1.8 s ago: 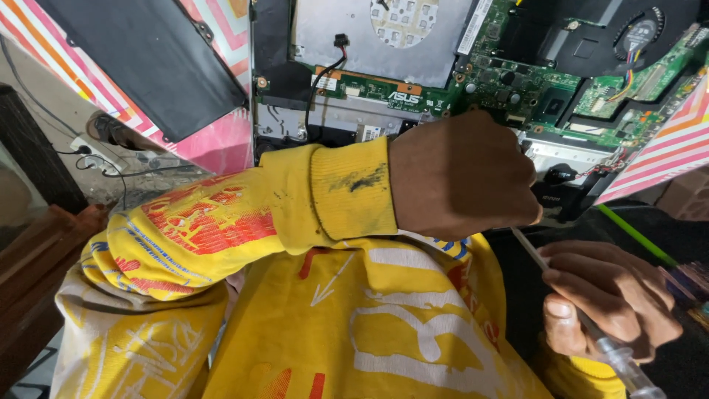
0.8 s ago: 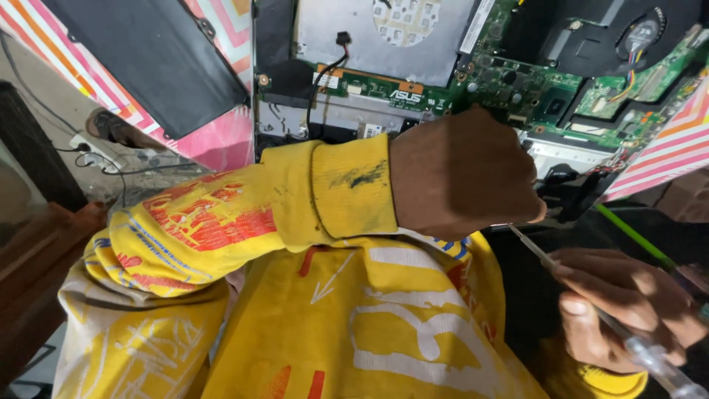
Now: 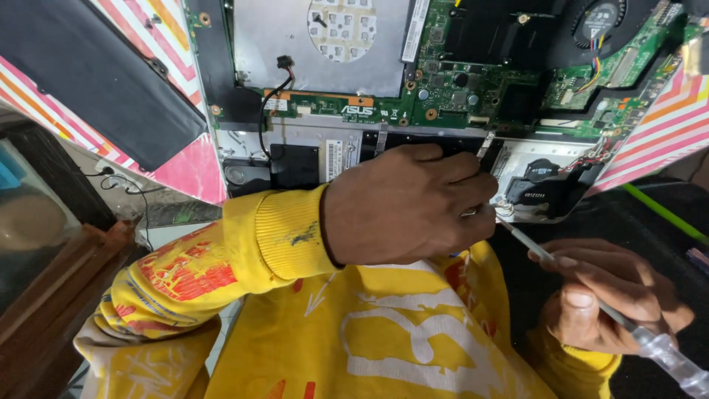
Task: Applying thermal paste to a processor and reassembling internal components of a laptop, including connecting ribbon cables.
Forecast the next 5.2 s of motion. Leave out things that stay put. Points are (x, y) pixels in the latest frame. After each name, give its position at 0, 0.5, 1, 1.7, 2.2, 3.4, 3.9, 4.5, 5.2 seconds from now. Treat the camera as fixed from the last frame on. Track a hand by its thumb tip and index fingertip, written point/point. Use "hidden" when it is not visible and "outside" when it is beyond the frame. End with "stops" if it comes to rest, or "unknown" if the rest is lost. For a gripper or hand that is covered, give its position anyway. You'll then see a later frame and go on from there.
clear-handled screwdriver: (626, 324) (626, 334) (631, 325) (623, 324) (642, 318) (621, 180) (573, 204) (584, 244) (572, 250)
left hand: (468, 225)/(467, 211) (466, 228)/(475, 209) (467, 228)/(480, 203) (468, 233)/(481, 205) (473, 221)/(481, 204) (468, 231)/(481, 209) (467, 225)/(479, 207) (472, 227)/(489, 206) (474, 231)/(497, 210)
right hand: (568, 288)/(570, 272) (576, 307)/(583, 286) (588, 297)/(591, 280) (574, 288)/(583, 273) (610, 301)/(608, 282) (550, 189)/(615, 174) (561, 192)/(629, 199) (558, 210)/(636, 231) (562, 209)/(627, 238)

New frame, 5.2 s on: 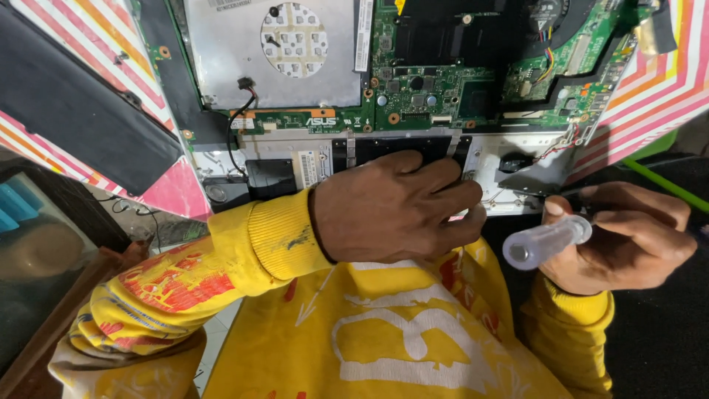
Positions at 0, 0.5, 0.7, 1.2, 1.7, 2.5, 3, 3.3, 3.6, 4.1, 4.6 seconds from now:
clear-handled screwdriver: (559, 236) (556, 189) (581, 173) (575, 162) (545, 171) (526, 153) (532, 145) stops
black laptop speaker module: (534, 181) (535, 182) (536, 183) (536, 177) (529, 178) (521, 175) stops
left hand: (450, 225)/(470, 203) (460, 226)/(481, 199) (463, 224)/(483, 200) (461, 222)/(496, 194) (466, 219)/(499, 184) (463, 228)/(486, 187) (464, 221)/(489, 191) stops
right hand: (547, 195)/(613, 219) (557, 183)/(624, 188) (549, 186)/(620, 172) (557, 172)/(616, 165) (545, 177)/(598, 156) (534, 175)/(582, 150) (527, 173)/(577, 152) (530, 174)/(575, 156) (529, 175)/(572, 152) (524, 180)/(580, 154) (521, 184)/(570, 151)

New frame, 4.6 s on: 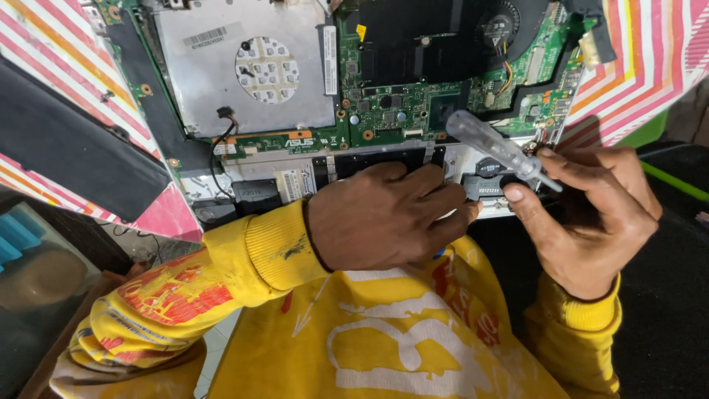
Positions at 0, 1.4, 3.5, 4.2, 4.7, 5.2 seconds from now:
black laptop speaker module: (493, 186) (495, 182) (461, 219) stops
thin speaker cable with white connector: hidden hidden (126, 223) (121, 207) (139, 191) (157, 177)
left hand: (443, 230)/(469, 198) (441, 223)/(472, 183) outside (86, 177)/(62, 153) (157, 160)/(155, 141) (157, 196)/(121, 156)

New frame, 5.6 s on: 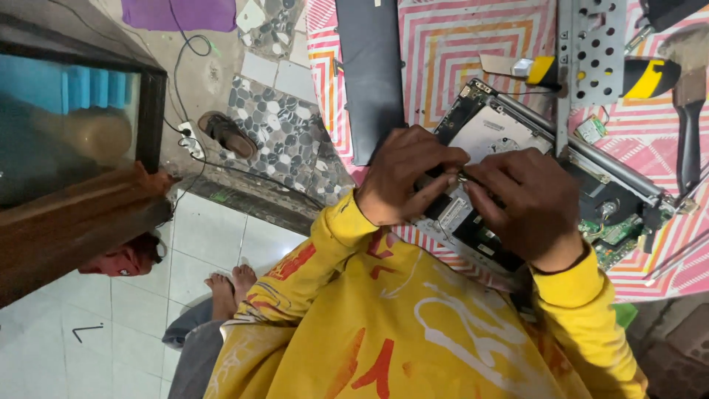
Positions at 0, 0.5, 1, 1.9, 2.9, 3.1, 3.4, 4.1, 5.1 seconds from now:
clear-handled screwdriver: (681, 253) (681, 253) (681, 253) outside hidden hidden hidden hidden hidden
left hand: (454, 181)/(464, 159) (452, 178)/(462, 154) (451, 177)/(455, 167) (455, 175)/(459, 170) (445, 178)/(443, 173) (447, 178)/(446, 172) (447, 176)/(441, 172) (445, 184)/(451, 164) (448, 185)/(451, 177)
right hand: (472, 181)/(471, 168) (468, 183)/(467, 165) (480, 187)/(477, 172) outside (472, 189)/(472, 178) (472, 187)/(475, 184) (472, 186)/(471, 181) (470, 186)/(473, 183) (473, 193)/(476, 187)

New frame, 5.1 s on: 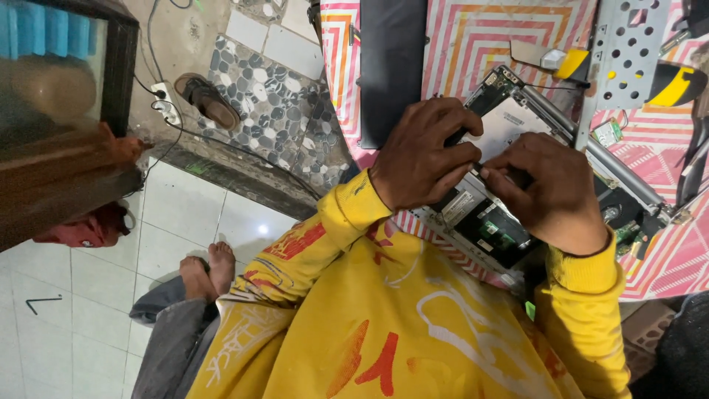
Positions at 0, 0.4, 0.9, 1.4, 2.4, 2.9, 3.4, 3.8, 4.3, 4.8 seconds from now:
thin speaker cable with white connector: (476, 167) (476, 167) (476, 172) (473, 169) (478, 174) (472, 190) (468, 186) (468, 177) stops
left hand: (467, 166)/(472, 158) (468, 166)/(471, 157) (467, 174)/(475, 160) (464, 172)/(473, 160) (456, 173)/(460, 172) (459, 188)/(458, 191) (456, 189)/(455, 184) (459, 183)/(456, 177) (462, 184)/(459, 181) (465, 192)/(469, 185)
right hand: (489, 177)/(493, 171) (487, 174)/(492, 169) (490, 173)/(488, 170) (485, 172)/(486, 167) (495, 189)/(496, 172) (494, 191)/(502, 175) (476, 194)/(489, 176) (471, 185)/(486, 175) (472, 200)/(487, 183) (480, 195)/(484, 189)

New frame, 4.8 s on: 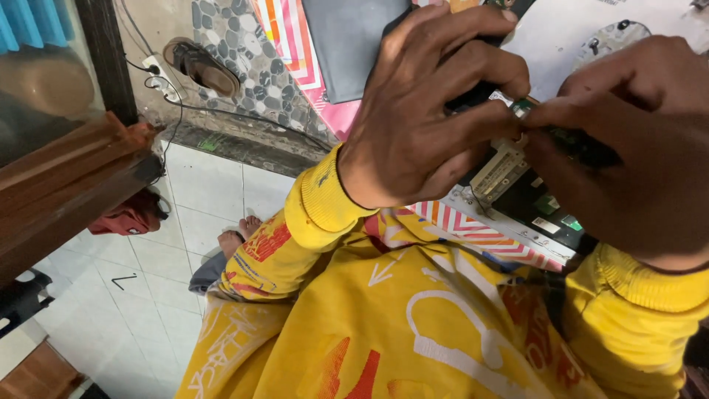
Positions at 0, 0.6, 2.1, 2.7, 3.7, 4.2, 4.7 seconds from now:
right hand: (536, 136)/(542, 126) (532, 143)/(530, 131) (540, 133)/(546, 118) (533, 133)/(542, 118) (523, 137)/(533, 110) (527, 133)/(533, 111) (520, 135)/(536, 110)

